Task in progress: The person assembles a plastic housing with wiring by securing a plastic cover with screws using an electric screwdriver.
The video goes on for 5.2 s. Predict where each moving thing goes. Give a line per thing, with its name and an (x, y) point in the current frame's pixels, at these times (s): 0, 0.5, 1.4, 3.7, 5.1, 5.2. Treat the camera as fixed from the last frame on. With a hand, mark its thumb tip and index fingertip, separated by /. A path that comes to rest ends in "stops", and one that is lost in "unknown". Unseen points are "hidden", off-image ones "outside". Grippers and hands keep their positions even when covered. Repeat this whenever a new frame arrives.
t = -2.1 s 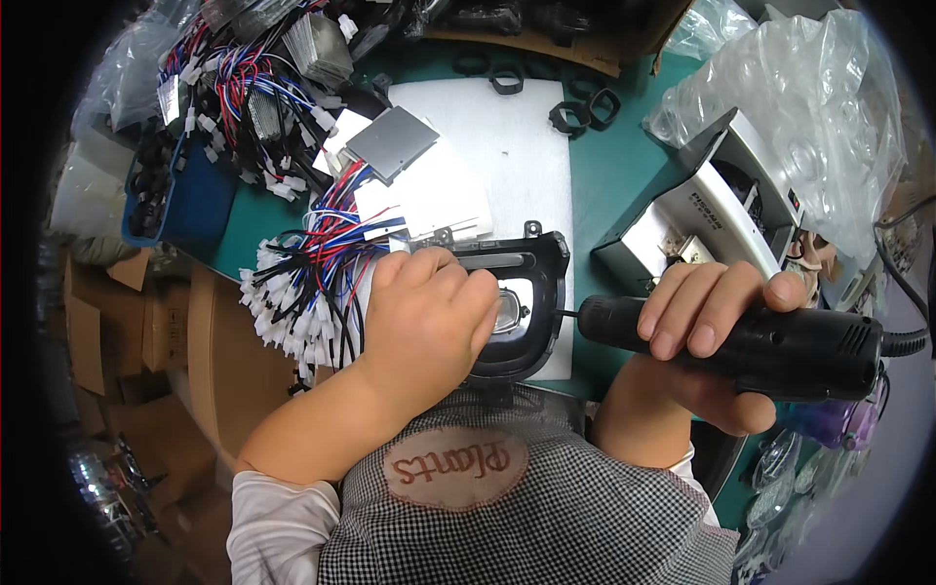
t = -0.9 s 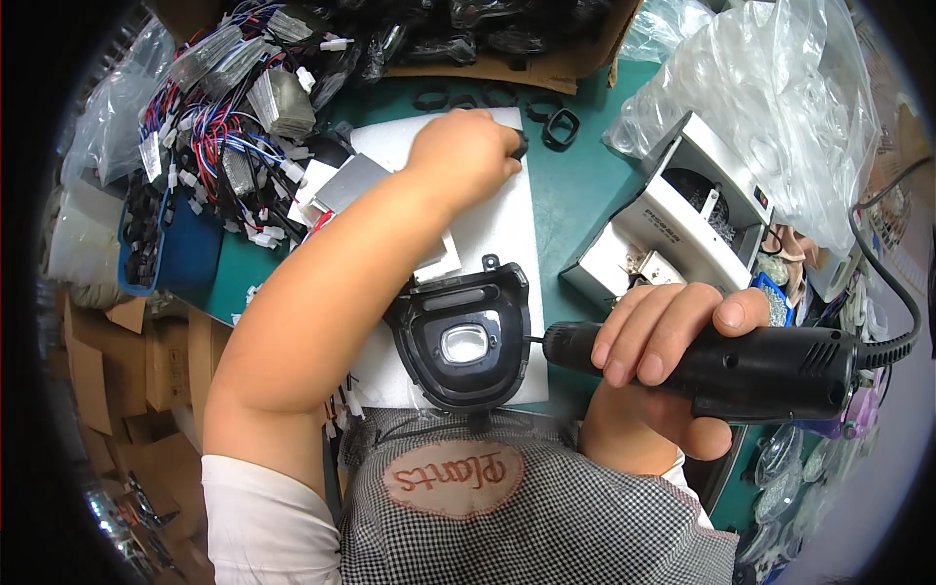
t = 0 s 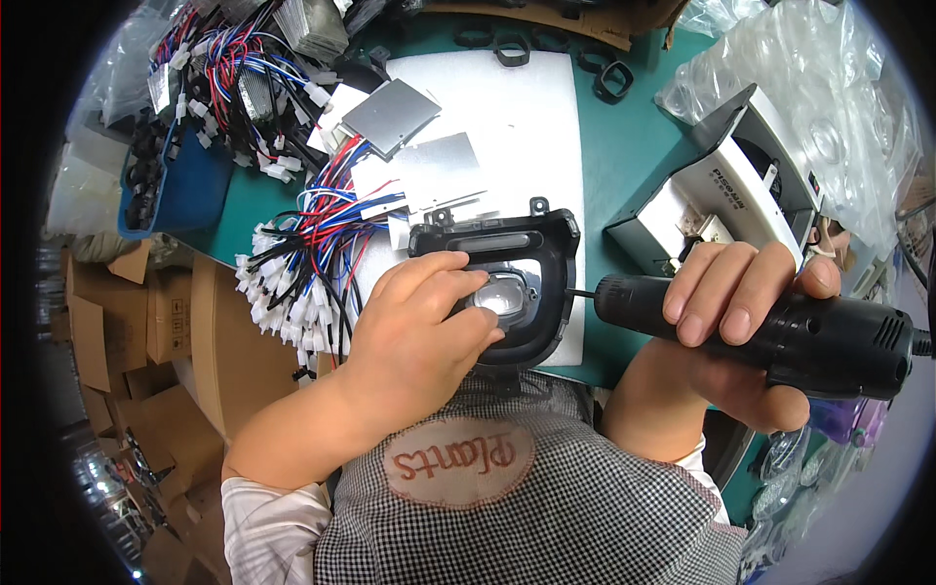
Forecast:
black electric screwdriver: (760, 329) (762, 332) (755, 319) (831, 355) (694, 416) (713, 387)
silver cover plate with wires: hidden hidden hidden (119, 178) (515, 285) (520, 286)
left hand: (482, 339)/(487, 321) (486, 333)/(487, 311) (399, 187)/(471, 132) (174, 218)/(206, 149) (523, 325)/(511, 241) (525, 327)/(515, 244)
right hand: (778, 450)/(827, 261) (778, 458)/(835, 266) (780, 430)/(814, 246) (839, 410)/(869, 279) (580, 512)/(642, 328) (608, 504)/(684, 301)

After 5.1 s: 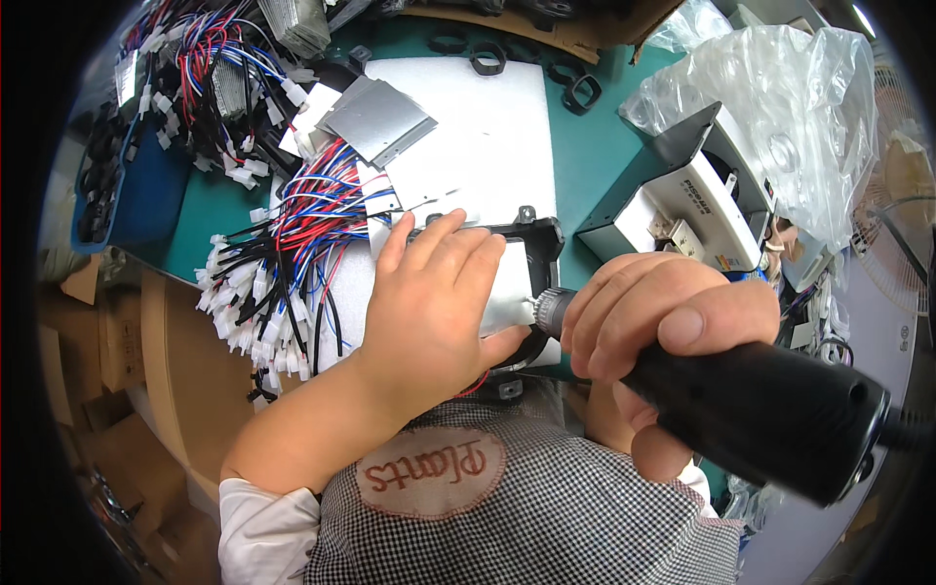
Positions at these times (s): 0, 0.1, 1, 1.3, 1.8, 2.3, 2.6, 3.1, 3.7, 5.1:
black electric screwdriver: (717, 388) (728, 362) (804, 309) (780, 329) (672, 357) (598, 397) (594, 391) (747, 368) (728, 309) (744, 315)
black plastic housing: (497, 295) (501, 296) (507, 292) (504, 292) (505, 298) (504, 282) (498, 274) (446, 299) hidden hidden
silver cover plate with wires: (497, 288) (503, 289) (508, 288) (502, 289) (505, 281) (504, 273) (497, 268) (441, 295) hidden hidden
left hand: (504, 327)/(495, 245) (507, 329)/(500, 247) (497, 329)/(511, 240) (482, 335)/(494, 236) (478, 327)/(471, 238) (481, 328)/(470, 239) (482, 328)/(470, 238) (420, 346)/(374, 245) (277, 402)/(269, 421) outside
right hand: (617, 491)/(680, 319) (643, 479)/(705, 296) (844, 361)/(844, 261) (826, 419)/(840, 259) (703, 517)/(760, 268) (527, 515)/(505, 299) (515, 507)/(462, 356) (830, 469)/(863, 298) (822, 387)/(811, 237) (694, 380)/(716, 272)

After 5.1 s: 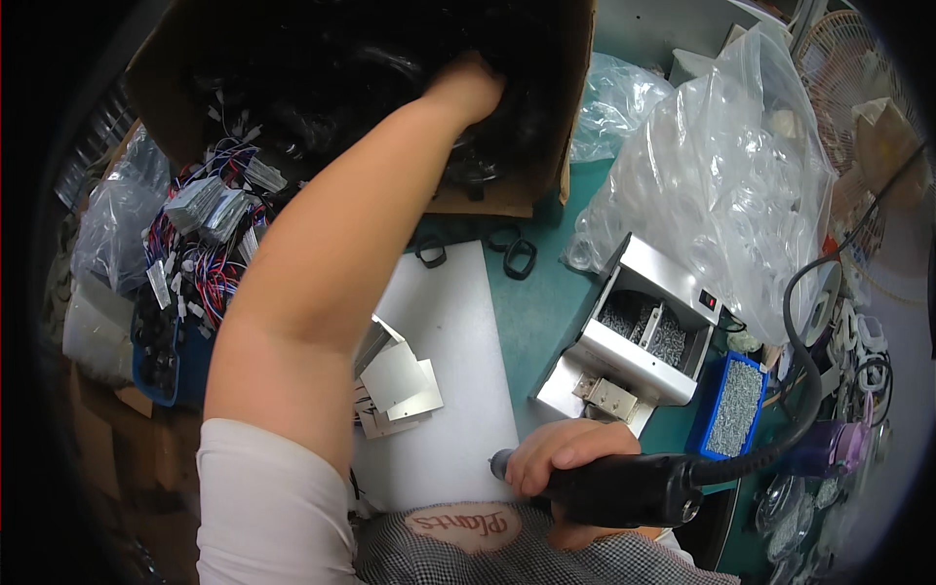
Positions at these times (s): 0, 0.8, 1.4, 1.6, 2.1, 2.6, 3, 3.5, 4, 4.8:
black electric screwdriver: (607, 486) (653, 502) (661, 518) (659, 521) (664, 500) (637, 490) (608, 482) stops
clear plastic lens: hidden hidden hidden hidden (751, 161) (454, 386) (459, 460) (454, 457) (450, 465) (450, 465)
black plastic ring: (430, 253) (430, 253) (430, 253) (430, 253) (430, 253) (430, 253) (430, 253) (430, 253) (430, 253) (424, 394)
left hand: (504, 83)/(481, 76) (444, 488)/(447, 468) (740, 221)/(752, 209) (724, 224)/(738, 210) (738, 176)/(759, 150) (455, 383)/(459, 363) (444, 456)/(437, 454) (454, 487)/(453, 466) (417, 320)/(430, 289) (414, 411)/(414, 372)
right hand: (549, 540)/(565, 459) (651, 578)/(626, 485) outside/(630, 498) (596, 584)/(628, 503) (611, 570)/(626, 469) (637, 553)/(652, 440) (642, 557)/(647, 426) (646, 554)/(636, 436) (637, 552)/(646, 431) (635, 564)/(640, 441)

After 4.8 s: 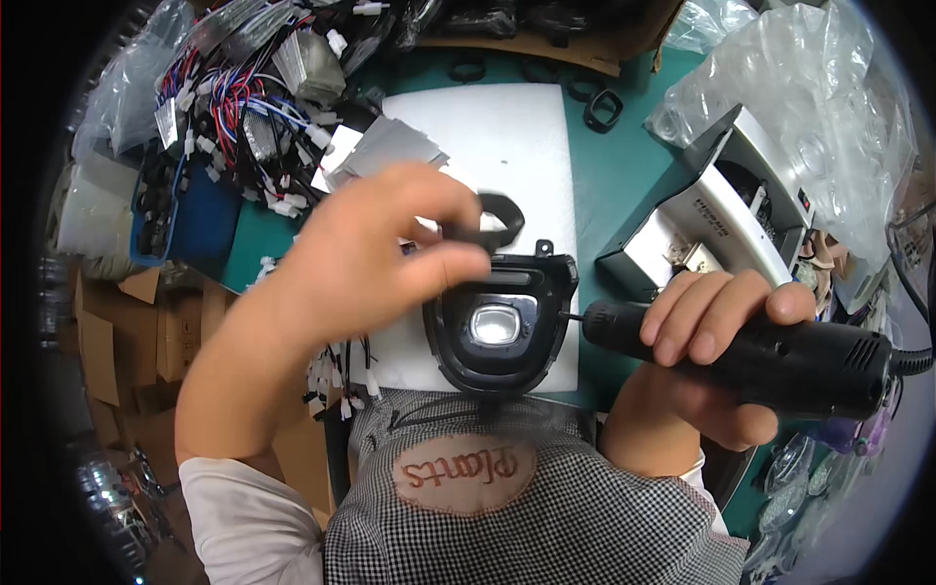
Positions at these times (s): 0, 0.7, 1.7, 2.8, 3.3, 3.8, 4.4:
black electric screwdriver: (739, 352) (717, 343) (728, 352) (772, 361) (783, 385) (811, 406) (789, 381)
black plastic ring: (487, 219) (495, 328) stops
silver cover plate with wires: hidden hidden (400, 165) hidden hidden (288, 257) (410, 313)
left hand: (468, 243)/(475, 193) (473, 364)/(478, 349) (375, 205)/(406, 133) unknown
right hand: (750, 478)/(790, 298) (753, 463)/(785, 277) (755, 451)/(788, 274) (795, 441)/(824, 301) (805, 469)/(850, 335) (804, 494)/(871, 366) (807, 466)/(847, 307)

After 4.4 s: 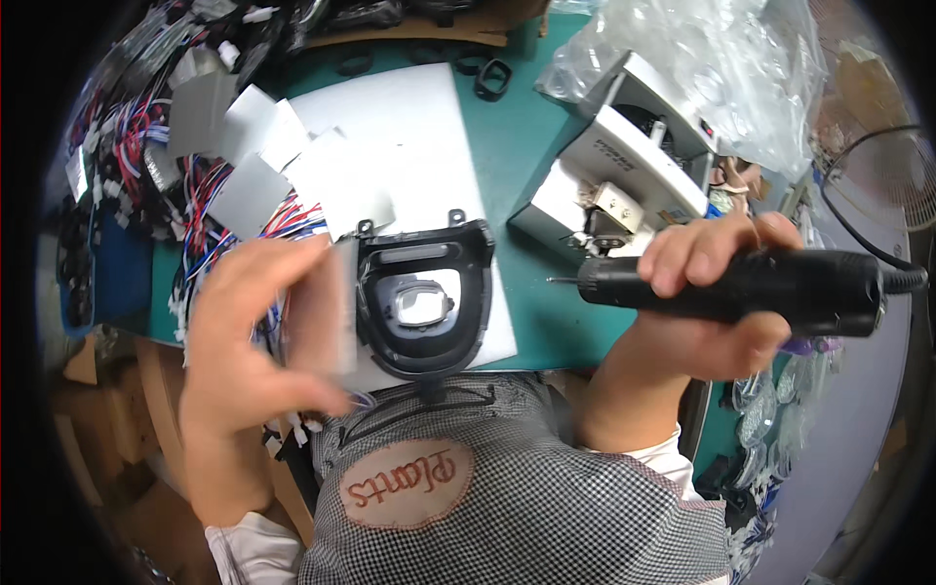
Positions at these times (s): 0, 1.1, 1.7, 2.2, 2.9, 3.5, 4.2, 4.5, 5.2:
black electric screwdriver: (734, 287) (609, 339) (766, 275) (744, 248) (502, 325) (370, 375) (362, 453) (346, 436) (441, 258)
black plastic housing: (421, 298) (429, 300) (423, 293) (425, 295) (418, 299) (412, 282) (410, 274) (404, 275) (414, 295)
silver cover plate with wires: (322, 310) (430, 295) (424, 293) (425, 293) (422, 283) (418, 274) (412, 270) (408, 271) (425, 294)
left hand: (350, 416)/(312, 252) (441, 334)/(423, 251) (435, 339)/(418, 252) (425, 339)/(414, 246) (405, 340)/(390, 244) (409, 333)/(389, 250) (411, 321)/(391, 240) (412, 324)/(393, 242) (434, 346)/(394, 258)
right hand: (783, 364)/(776, 204) (599, 493)/(618, 259) (845, 362)/(841, 218) (805, 299)/(777, 172) (615, 499)/(517, 199) (404, 503)/(296, 315) (367, 505)/(300, 440) (362, 492)/(305, 427) (574, 397)/(394, 158)

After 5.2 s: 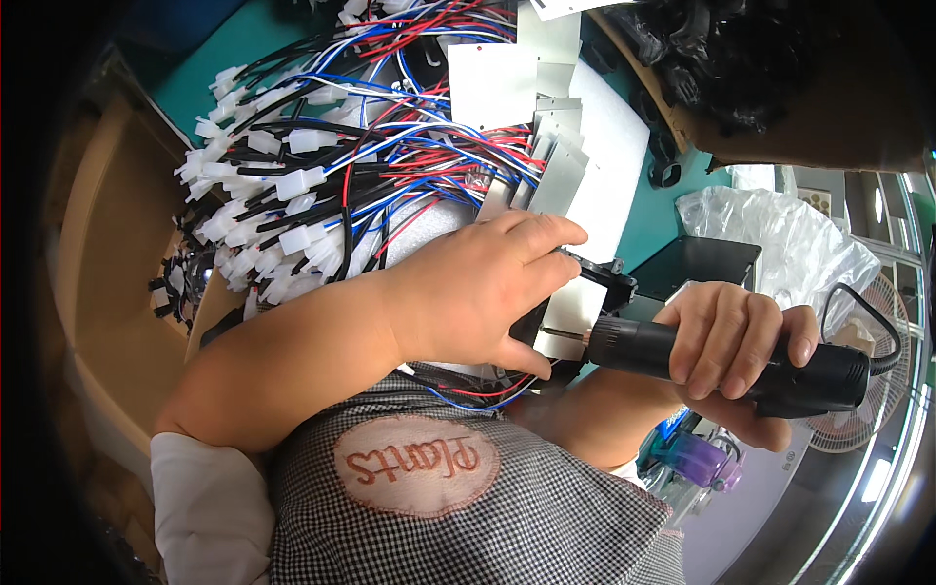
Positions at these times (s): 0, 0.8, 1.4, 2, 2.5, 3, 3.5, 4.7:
black electric screwdriver: (731, 361) (686, 431) (688, 431) (694, 427) (702, 421) (718, 424) (737, 449) (720, 400)
left hand: (529, 358)/(572, 271) (532, 358)/(565, 272) (533, 352)/(567, 266) (533, 355)/(567, 267) (530, 376)/(564, 274) (536, 364)/(559, 272) (533, 354)/(550, 277) (540, 349)/(584, 276)
right hand: (770, 456)/(810, 349) (708, 544)/(808, 442) (707, 541)/(809, 443) (731, 523)/(818, 422) (727, 532)/(826, 411) (705, 556)/(854, 417) (655, 570)/(882, 401) (760, 490)/(823, 377)

